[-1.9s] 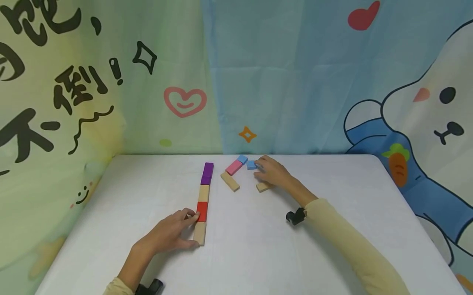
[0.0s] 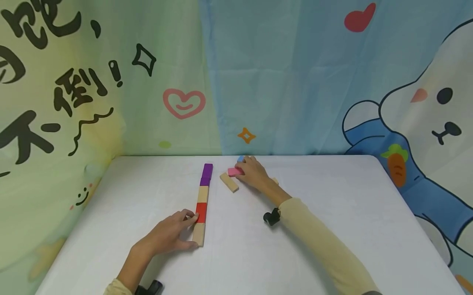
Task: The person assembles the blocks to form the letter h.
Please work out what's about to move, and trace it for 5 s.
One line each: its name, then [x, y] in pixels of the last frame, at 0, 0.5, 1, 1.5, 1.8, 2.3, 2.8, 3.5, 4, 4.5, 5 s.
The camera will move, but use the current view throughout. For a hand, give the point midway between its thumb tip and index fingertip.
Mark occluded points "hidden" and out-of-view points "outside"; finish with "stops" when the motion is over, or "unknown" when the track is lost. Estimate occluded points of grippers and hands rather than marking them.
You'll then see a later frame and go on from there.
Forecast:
pink rectangular block: [236, 171] [234, 169] [219, 185] [217, 194] stops
right hand: [242, 171] [238, 170] [225, 186] [223, 193] [223, 193] [223, 194] [222, 194] [226, 188] [231, 181] [246, 172] [255, 168]

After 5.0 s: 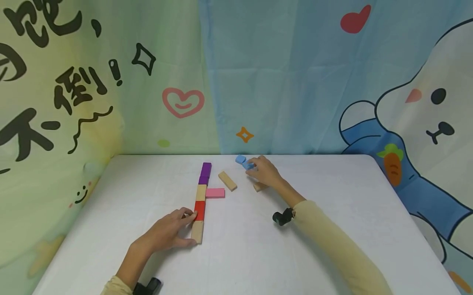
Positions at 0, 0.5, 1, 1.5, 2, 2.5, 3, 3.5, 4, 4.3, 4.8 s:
small blue square block: [248, 165] [248, 164] [232, 180] [231, 195] stops
right hand: [253, 167] [254, 165] [239, 180] [237, 195] [238, 192] [237, 192] [236, 192] [233, 188] [245, 160] stops

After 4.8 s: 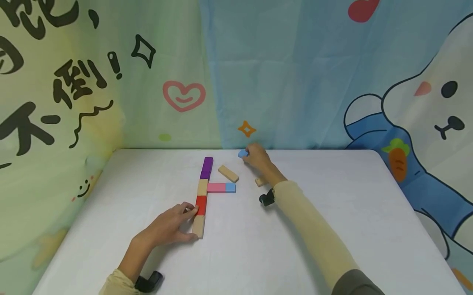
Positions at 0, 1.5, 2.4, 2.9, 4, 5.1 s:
small blue square block: [243, 153] [242, 188] stops
plain wooden rectangular block: [228, 174] [228, 174] [228, 174] [228, 174] [228, 174] [234, 201]
right hand: [250, 155] [249, 186] [243, 175] [235, 174] [234, 173] [239, 199]

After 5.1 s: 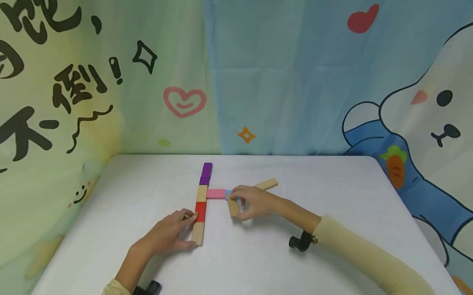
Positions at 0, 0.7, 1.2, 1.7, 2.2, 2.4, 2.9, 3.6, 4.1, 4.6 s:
plain wooden rectangular block: [234, 207] [250, 207] [250, 201] stops
plain wooden rectangular block: [267, 184] [267, 184] [267, 184] [267, 184] [267, 184] [267, 184] [266, 186] [264, 187] [264, 186] [259, 200]
right hand: [238, 206] [255, 207] [254, 200] [253, 201] [252, 201] [253, 196] [273, 183] [270, 187] [270, 188] [263, 198]

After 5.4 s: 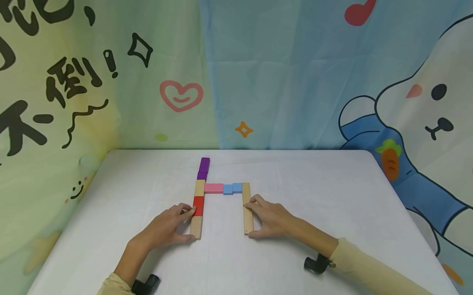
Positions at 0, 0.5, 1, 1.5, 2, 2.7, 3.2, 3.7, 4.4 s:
right hand: [252, 218] [251, 217] [251, 219] [250, 221] [250, 220] [251, 221] [252, 220] [244, 206] [235, 187]

